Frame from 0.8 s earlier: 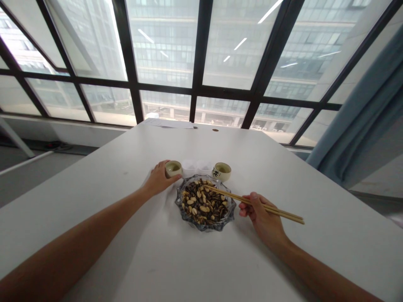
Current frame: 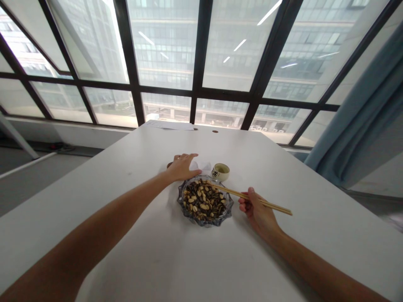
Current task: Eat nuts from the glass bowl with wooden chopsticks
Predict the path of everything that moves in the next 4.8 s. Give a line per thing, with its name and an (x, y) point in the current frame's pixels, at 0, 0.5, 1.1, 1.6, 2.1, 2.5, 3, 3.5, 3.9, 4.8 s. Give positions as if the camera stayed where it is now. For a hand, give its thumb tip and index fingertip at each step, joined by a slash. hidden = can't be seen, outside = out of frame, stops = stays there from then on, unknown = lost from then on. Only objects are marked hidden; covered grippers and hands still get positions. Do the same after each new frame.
pair of wooden chopsticks: (249, 198) (251, 198) (254, 178) (253, 190) (244, 203) (245, 207) (241, 193) (237, 197) (237, 194) (241, 191)
left hand: (200, 172)/(197, 155) (204, 172)/(208, 155) (208, 173)/(205, 160) (187, 170)/(185, 161) (183, 173)/(181, 162) (183, 173)/(181, 163) (183, 173)/(181, 163) (182, 173)/(180, 163) (182, 173)/(181, 164) (181, 170)/(176, 157)
right hand: (250, 188)/(242, 195) (250, 188)/(243, 194) (255, 169)/(247, 175) (252, 177)/(240, 188) (230, 194)/(229, 203) (229, 199)/(228, 206) (241, 183)/(237, 192) (238, 185)/(237, 197) (240, 183)/(236, 193) (242, 182)/(238, 190)

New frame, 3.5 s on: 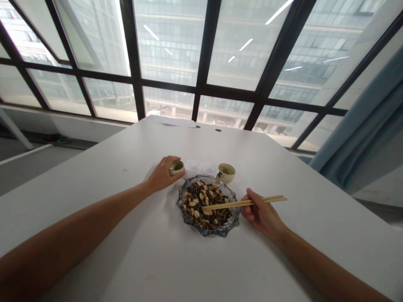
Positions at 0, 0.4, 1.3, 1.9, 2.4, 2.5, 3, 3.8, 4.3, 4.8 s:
pair of wooden chopsticks: (245, 203) (245, 200) (250, 196) (248, 197) (249, 196) (249, 197) (248, 197) (258, 196) (269, 192) (271, 196)
left hand: (183, 172)/(181, 161) (183, 172)/(181, 162) (181, 168)/(176, 155) (183, 172)/(178, 160) (183, 173)/(180, 159) (183, 174)/(181, 159) (179, 166)/(176, 157) (214, 176)/(212, 159) (214, 175)/(220, 157) (215, 174)/(213, 157)
right hand: (247, 189)/(244, 202) (250, 188)/(243, 198) (252, 186)/(245, 194) (251, 186)/(244, 195) (252, 186)/(245, 195) (252, 185)/(245, 195) (252, 186)/(245, 195) (265, 183)/(252, 192) (274, 184)/(258, 184) (273, 185)/(254, 189)

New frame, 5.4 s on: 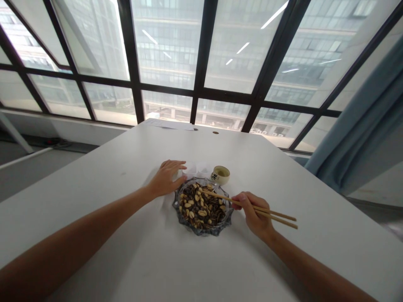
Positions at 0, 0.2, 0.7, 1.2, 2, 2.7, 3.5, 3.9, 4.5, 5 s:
pair of wooden chopsticks: (249, 207) (251, 203) (243, 209) (240, 211) (242, 209) (242, 197) stops
left hand: (186, 176)/(187, 170) (182, 174)/(181, 163) (183, 174)/(181, 163) (183, 175)/(183, 164) (184, 176)/(183, 166) (182, 174)/(176, 159) (181, 176)/(177, 161) (180, 173)/(176, 160) (185, 175)/(182, 160) (192, 176)/(196, 160)
right hand: (240, 194)/(231, 203) (247, 189)/(236, 197) (232, 198)/(226, 209) (231, 202)/(223, 204) (235, 197)/(226, 205) (243, 187)/(238, 196) (245, 186)/(237, 195) (245, 186)/(238, 195) (246, 183)/(240, 194) (248, 183)/(240, 195)

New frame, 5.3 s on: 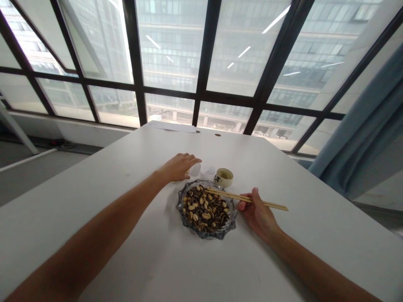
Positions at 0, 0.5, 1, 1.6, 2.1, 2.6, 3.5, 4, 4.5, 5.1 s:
pair of wooden chopsticks: (246, 200) (246, 199) (246, 199) (253, 204) (260, 211) (250, 201) (245, 203) stops
left hand: (190, 176)/(202, 163) (192, 178)/(201, 165) (191, 178)/(201, 167) (191, 178)/(195, 164) (192, 179)/(194, 164) (192, 179)/(194, 164) (196, 178)/(193, 163) (177, 183)/(179, 162) (172, 188)/(181, 168) (169, 190)/(180, 169)
right hand: (254, 187)/(242, 197) (256, 187)/(243, 197) (257, 188)/(242, 197) (259, 190)/(242, 200) (256, 198)/(242, 210) (257, 188)/(246, 199) (257, 187)/(244, 202) stops

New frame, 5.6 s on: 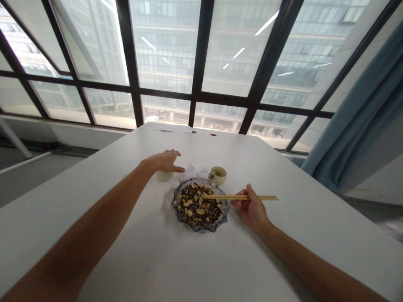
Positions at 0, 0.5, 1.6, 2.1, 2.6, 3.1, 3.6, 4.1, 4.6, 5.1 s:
pair of wooden chopsticks: (239, 197) (255, 189) (260, 193) (251, 206) (245, 197) (241, 204) (243, 194) (243, 200) (247, 199) (247, 198)
left hand: (184, 172)/(181, 156) (221, 183)/(217, 171) (219, 180)/(214, 168) (184, 166)/(183, 161) (178, 171)/(176, 165) (177, 171)/(177, 167) (176, 171)/(176, 166) (176, 171)/(175, 166) (175, 170)/(174, 165) (175, 169)/(173, 163)
right hand: (249, 183)/(240, 196) (269, 177)/(257, 189) (269, 176)/(251, 191) (233, 195)/(235, 212) (246, 185)/(233, 196) (233, 193)/(228, 207) (249, 182)/(237, 193) (243, 189)/(232, 201) (246, 187)/(234, 198) (246, 185)/(235, 197)

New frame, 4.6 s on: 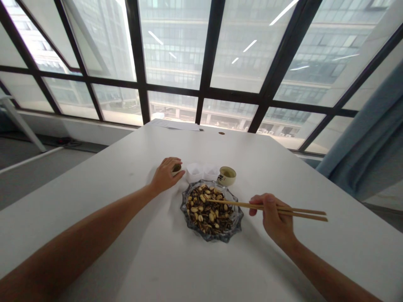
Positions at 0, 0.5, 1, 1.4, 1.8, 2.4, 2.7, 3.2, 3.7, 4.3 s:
pair of wooden chopsticks: (265, 208) (266, 208) (261, 210) (256, 213) (250, 203) (246, 207) (245, 208) (245, 208) (247, 206) (249, 203)
left hand: (183, 171)/(182, 165) (183, 169)/(181, 164) (179, 169)/(182, 164) (178, 172)/(184, 165) (182, 172)/(183, 164) (186, 176)/(182, 161) (187, 178)/(186, 163) (187, 178)/(187, 164) (186, 175)/(182, 162) (192, 171)/(188, 158)
right hand: (264, 195)/(249, 205) (265, 193)/(250, 205) (257, 197)/(244, 208) (245, 204)/(238, 212) (258, 191)/(243, 200) (255, 190)/(246, 205) (254, 191)/(245, 206) (255, 193)/(244, 206) (256, 191)/(246, 204) (260, 189)/(250, 202)

